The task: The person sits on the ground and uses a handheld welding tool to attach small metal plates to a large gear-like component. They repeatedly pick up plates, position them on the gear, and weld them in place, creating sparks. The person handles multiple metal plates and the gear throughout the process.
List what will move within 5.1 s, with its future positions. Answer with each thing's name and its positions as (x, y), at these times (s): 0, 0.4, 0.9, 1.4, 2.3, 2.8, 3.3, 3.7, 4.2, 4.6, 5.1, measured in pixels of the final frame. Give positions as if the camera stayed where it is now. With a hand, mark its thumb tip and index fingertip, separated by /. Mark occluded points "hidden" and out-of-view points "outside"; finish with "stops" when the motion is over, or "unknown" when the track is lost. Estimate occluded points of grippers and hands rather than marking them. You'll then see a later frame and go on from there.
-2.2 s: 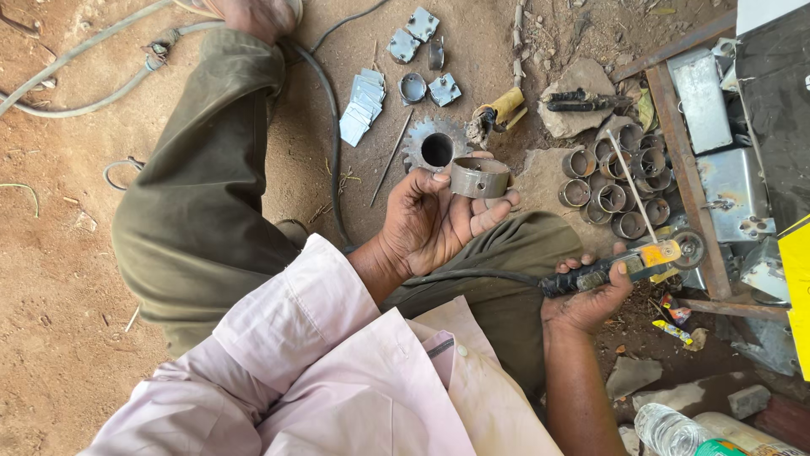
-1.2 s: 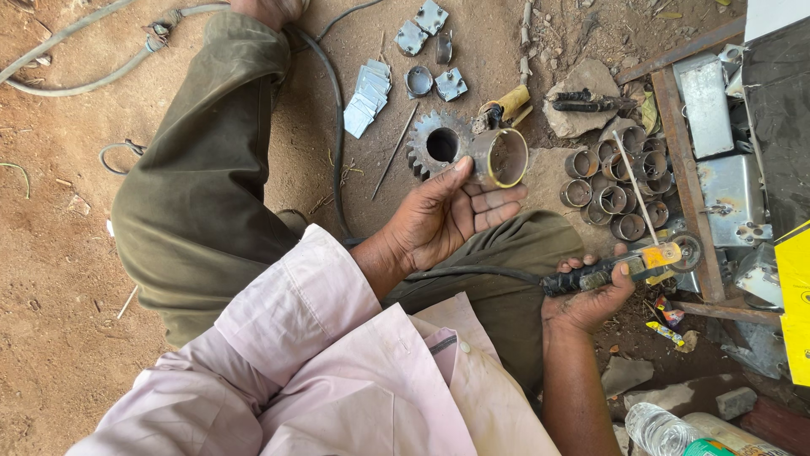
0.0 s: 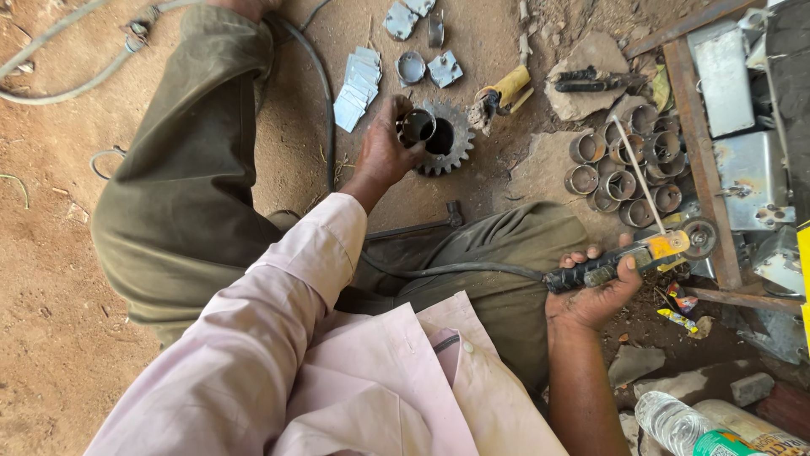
square metal plate: (346, 115) (346, 115) (347, 103) (374, 78) (416, 116) stops
metal hammer: (424, 225) (424, 225) (424, 225) (424, 225) (424, 225) (424, 225) (428, 222) (435, 198) (364, 60) (398, 68) (399, 72)
yellow and black welding electrode holder: (623, 260) (621, 258) (619, 253) (617, 251) (617, 251) (618, 252) (614, 253) (617, 250) (604, 219) (521, 178) (497, 169)
left hand: (428, 147)/(410, 104) (356, 130)/(334, 110) (355, 124)/(336, 98) (390, 105)/(372, 71) (416, 147)/(413, 93) (409, 158)/(384, 91) (408, 226)/(406, 215) (424, 224)/(418, 221) (399, 72)/(391, 76) (425, 84)/(417, 80) (424, 93)/(419, 89)
right hand: (632, 262)/(625, 236) (633, 261)/(623, 236) (628, 253)/(620, 231) (628, 253)/(619, 229) (630, 253)/(620, 229) (630, 253)/(620, 229) (628, 255)/(617, 230) (629, 252)/(619, 227) (581, 225)/(608, 198) (483, 197)/(546, 146) (462, 193)/(518, 144)

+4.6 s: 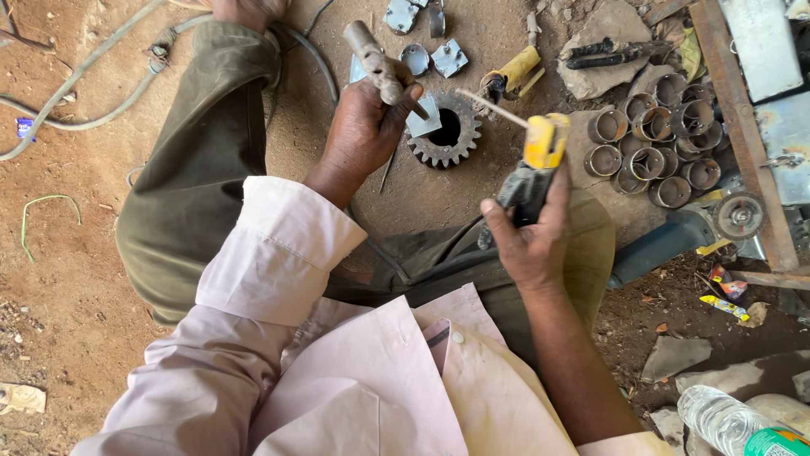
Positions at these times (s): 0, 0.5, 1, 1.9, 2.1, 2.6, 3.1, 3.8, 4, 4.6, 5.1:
metal hammer: (387, 79) (389, 82) (389, 80) (390, 76) (389, 74) (402, 69) (413, 61) stops
yellow and black welding electrode holder: (529, 181) (505, 172) (501, 172) (502, 172) (504, 170) (477, 217) (430, 214) (430, 210) (430, 211) (435, 224) (441, 217)
left hand: (421, 90)/(414, 87) (422, 99)/(417, 95) (421, 91)/(415, 96) (418, 91)/(418, 97) (419, 90)/(419, 94) (423, 78)/(415, 80) (433, 75)/(419, 84) stops
right hand: (488, 203)/(555, 145) (468, 199)/(527, 143) (465, 202)/(526, 147) (466, 200)/(524, 144) (468, 200)/(525, 145) (462, 239)/(493, 183) (439, 234)/(425, 184) (436, 231)/(426, 177) (440, 237)/(428, 178) (443, 244)/(432, 190) (447, 243)/(443, 186)

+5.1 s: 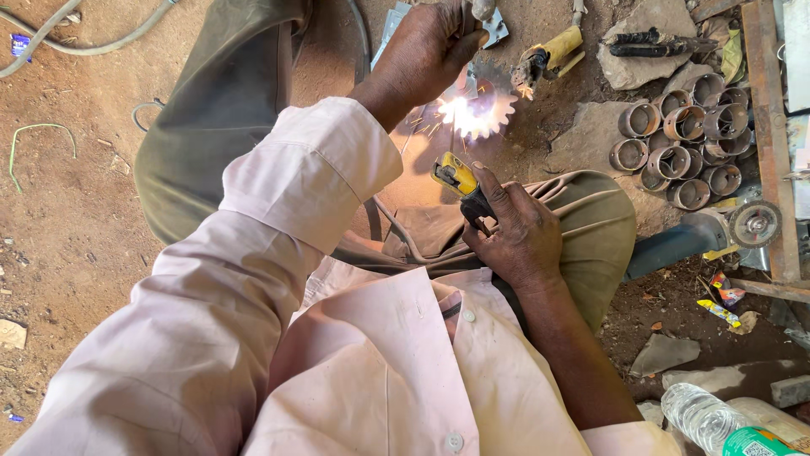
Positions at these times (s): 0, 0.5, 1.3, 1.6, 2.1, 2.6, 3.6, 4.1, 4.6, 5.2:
short steel pipe ring: hidden hidden hidden hidden hidden hidden (479, 40) (462, 25) stops
square metal plate: (461, 86) (461, 86) (461, 86) (461, 86) (461, 86) (461, 86) (495, 22) hidden hidden hidden
metal hammer: (473, 18) (475, 19) (410, 64) (400, 80) (399, 75) (404, 73) (373, 79) (468, 192) hidden hidden
yellow and black welding electrode holder: (471, 195) (473, 199) (543, 142) (520, 136) (517, 133) (541, 136) (682, 219) (717, 245) (729, 252) (717, 240)
left hand: (483, 39)/(468, 37) (491, 37)/(485, 20) (444, 72)/(442, 73) (437, 83)/(433, 83) (437, 84)/(435, 77) (442, 80)/(438, 76) (430, 64)/(428, 61) (468, 195)/(465, 192) (622, 142)/(663, 133) (647, 136)/(646, 109)
right hand: (472, 222)/(480, 163) (472, 214)/(481, 162) (503, 171)/(569, 115) (483, 169)/(547, 103) (483, 170)/(544, 102) (494, 164)/(568, 110) (640, 229)/(684, 204) (736, 255)/(730, 219) (745, 268)/(743, 228) (732, 253)/(726, 217)

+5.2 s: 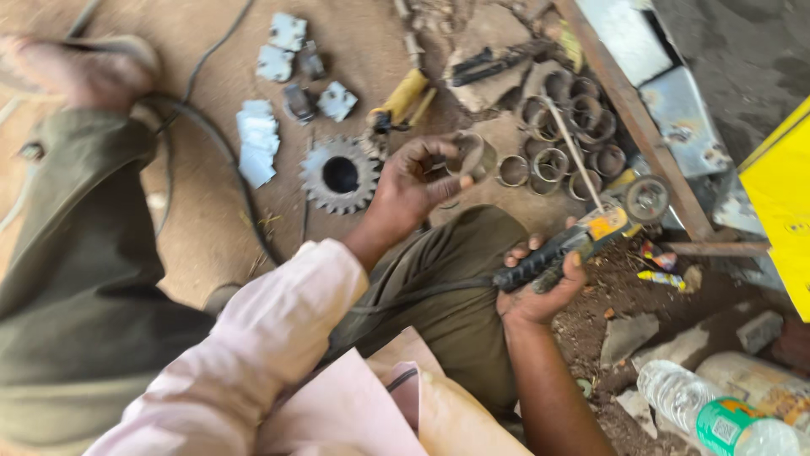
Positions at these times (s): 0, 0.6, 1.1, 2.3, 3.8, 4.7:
yellow and black welding electrode holder: (567, 244) (540, 265) (542, 266) (542, 259) stops
short steel pipe ring: (470, 156) (396, 205) (322, 221) (306, 182) hidden (283, 195)
square metal plate: hidden hidden hidden (230, 188) (295, 185) (292, 187)
left hand: (462, 182)/(453, 158) (347, 273)/(308, 188) (261, 255)/(300, 215) (302, 208)/(276, 152) (303, 208)/(290, 167) (305, 211)/(284, 167)
right hand: (578, 257)/(571, 219) (559, 269)/(544, 240) (561, 269)/(546, 240) (563, 264)/(546, 232) stops

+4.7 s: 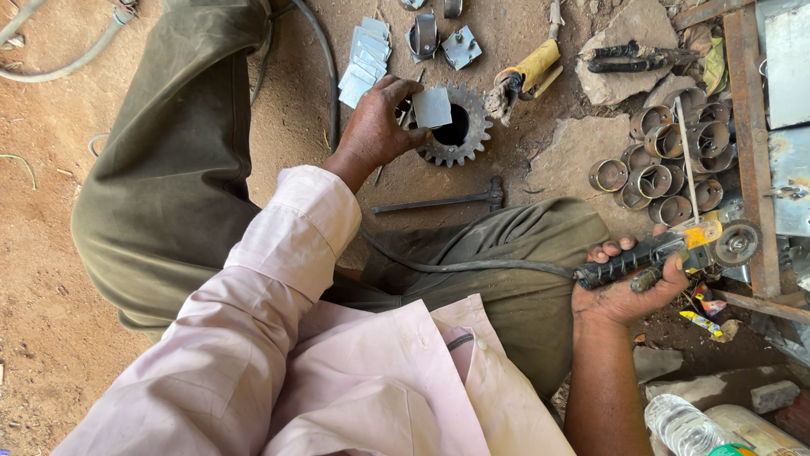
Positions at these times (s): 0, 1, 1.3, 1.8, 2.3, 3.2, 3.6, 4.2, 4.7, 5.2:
metal hammer: (453, 200) (453, 200) (453, 200) (464, 217) (409, 132) (430, 49) (437, 58) (439, 56) (445, 61) (441, 55)
yellow and black welding electrode holder: (654, 250) (651, 250) (653, 253) (647, 250) (648, 240) (523, 163) (520, 161) (514, 163) (518, 165) (537, 185)
left hand: (426, 138)/(419, 87) (432, 146)/(406, 63) (444, 208)/(451, 191) (430, 223)/(434, 210) (419, 167)/(385, 107) (437, 61)/(427, 56) (430, 69)/(432, 52) (429, 65)/(426, 51) (437, 68)/(437, 38) (435, 63)/(437, 38)
right hand: (682, 261)/(660, 227) (678, 262)/(658, 226) (679, 265)/(659, 230) (671, 260)/(654, 224) (667, 248)/(652, 213) (482, 190)/(548, 140) (478, 191)/(547, 139) (474, 194)/(543, 141) (478, 194)/(543, 142) (491, 210)/(559, 162)

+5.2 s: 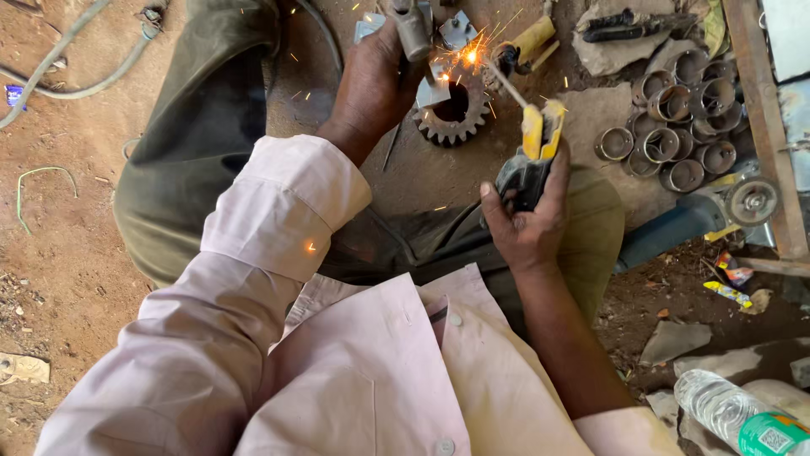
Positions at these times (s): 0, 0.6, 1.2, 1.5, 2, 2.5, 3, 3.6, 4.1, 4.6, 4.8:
metal hammer: (413, 32) (424, 22) (424, 23) (424, 25) (426, 28) (429, 29) stops
yellow and black welding electrode holder: (534, 160) (439, 189) (430, 185) (431, 183) (434, 181) (436, 183) (437, 181) (437, 197) (447, 195) stops
right hand: (489, 187)/(555, 136) (445, 215)/(443, 156) (439, 203)/(430, 153) (439, 207)/(430, 151) (442, 203)/(436, 148) (442, 205)/(436, 150) (440, 206)/(438, 149) (440, 216)/(440, 165) (453, 217)/(452, 161) (448, 213)/(451, 159) (447, 210)/(451, 158)

